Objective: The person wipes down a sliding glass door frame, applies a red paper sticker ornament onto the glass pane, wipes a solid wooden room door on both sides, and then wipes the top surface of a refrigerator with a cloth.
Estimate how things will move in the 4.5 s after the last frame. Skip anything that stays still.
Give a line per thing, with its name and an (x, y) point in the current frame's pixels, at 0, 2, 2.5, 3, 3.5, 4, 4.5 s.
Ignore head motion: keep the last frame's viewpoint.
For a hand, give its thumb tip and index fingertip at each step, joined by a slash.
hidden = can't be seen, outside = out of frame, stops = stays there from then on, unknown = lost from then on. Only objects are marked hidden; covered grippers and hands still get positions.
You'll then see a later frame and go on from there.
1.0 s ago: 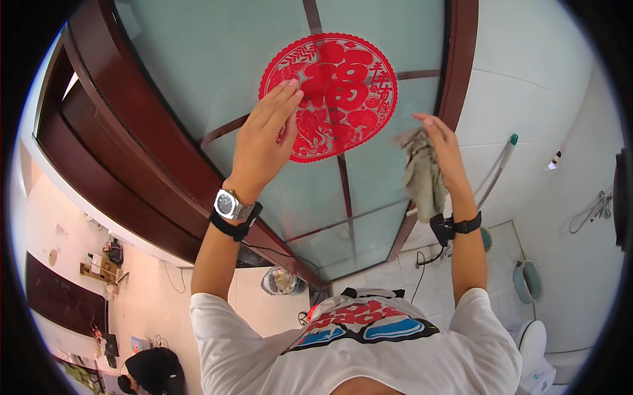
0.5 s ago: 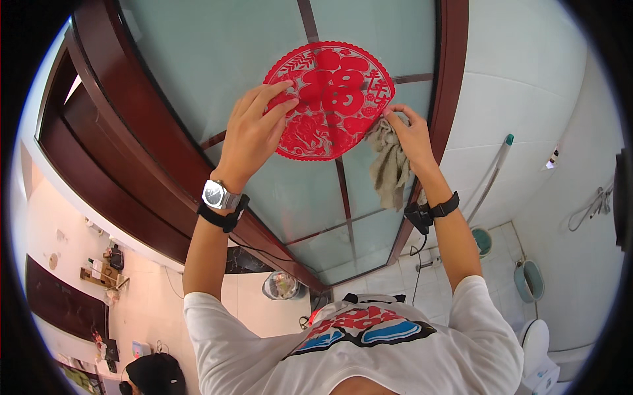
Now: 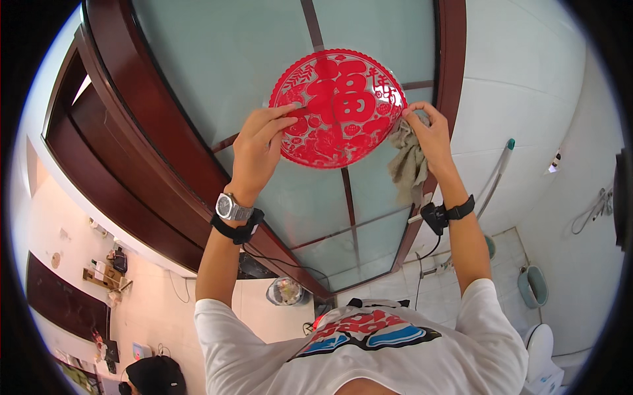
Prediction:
round red paper ornament: (336, 108) (330, 93) stops
grey-green cleaning cloth: (408, 161) (414, 120) (400, 126) (409, 114) (413, 121) (413, 130) (416, 142)
left hand: (279, 126)/(293, 117) (342, 96)/(356, 57) (353, 154)/(367, 125) (346, 84)/(367, 54) (355, 124)/(369, 94) (355, 153)/(380, 133) (337, 156)/(351, 125)
right hand: (404, 109)/(405, 114) (399, 81)/(409, 69) (395, 83)/(401, 75) (421, 71)/(424, 68) (420, 83)/(423, 80) (418, 92)/(421, 89) (418, 104)/(419, 100)

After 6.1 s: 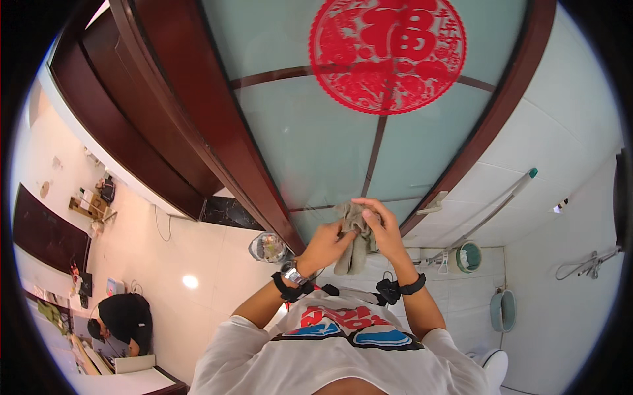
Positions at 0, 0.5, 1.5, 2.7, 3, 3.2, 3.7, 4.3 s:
grey-green cleaning cloth: (354, 235) (271, 196) (226, 204) (169, 278) (161, 306) (169, 322) (120, 270) (91, 218)
left hand: (353, 233)/(350, 228) (256, 206)/(260, 195) (185, 214)/(190, 207) (142, 261)/(148, 258) (144, 297)/(151, 293) (145, 313)/(152, 309) (116, 269)/(117, 265) (89, 223)/(89, 216)
right hand: (361, 210)/(355, 203) (281, 206)/(280, 199) (236, 212)/(231, 195) (170, 287)/(174, 283) (168, 319)/(173, 316) (168, 325)/(177, 321) (121, 270)/(126, 266) (90, 222)/(94, 215)

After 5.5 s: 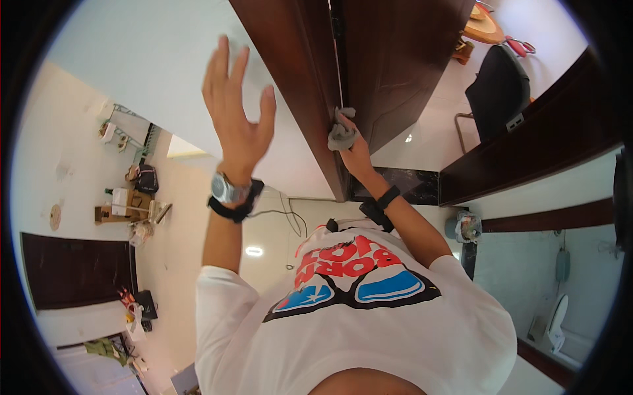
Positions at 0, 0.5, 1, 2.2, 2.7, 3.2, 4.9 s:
grey-green cleaning cloth: (341, 131) (298, 138) outside (259, 52) hidden hidden (332, 107)
left hand: (270, 83)/(251, 45) (161, 54)/(149, 32) (155, 52)/(139, 32) unknown
right hand: (335, 137)/(341, 113) (291, 134)/(293, 125) outside (259, 71)/(249, 29) unknown

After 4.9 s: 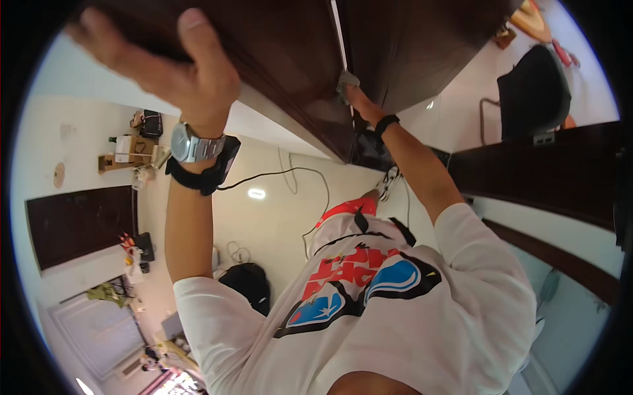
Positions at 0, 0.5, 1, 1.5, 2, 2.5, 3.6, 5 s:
grey-green cleaning cloth: (346, 85) (343, 84) (248, 8) hidden hidden hidden hidden (355, 57)

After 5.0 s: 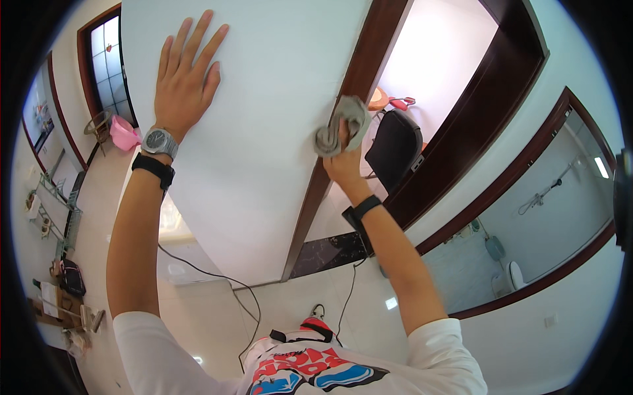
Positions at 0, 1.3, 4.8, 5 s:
grey-green cleaning cloth: (341, 126) (312, 235) hidden hidden
left hand: (212, 61)/(230, 26) (243, 69)/(253, 32) unknown
right hand: (325, 140)/(339, 115) (309, 239)/(325, 224) (363, 149)/(360, 135) (397, 127)/(396, 107)

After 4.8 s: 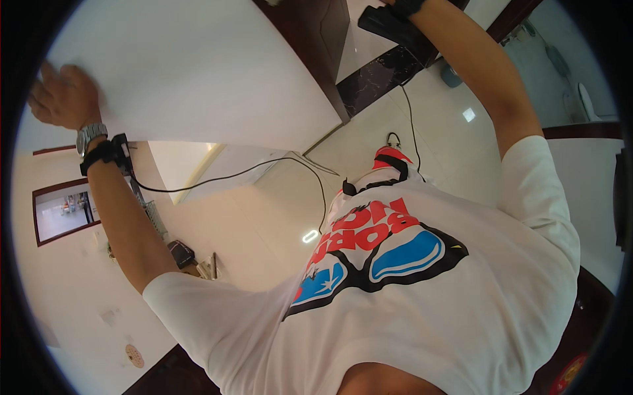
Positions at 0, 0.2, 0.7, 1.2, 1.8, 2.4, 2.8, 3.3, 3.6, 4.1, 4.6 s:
grey-green cleaning cloth: hidden hidden (309, 39) (175, 15) (300, 99) (263, 54) (222, 34) (246, 43) (275, 68) (154, 15) (270, 63)

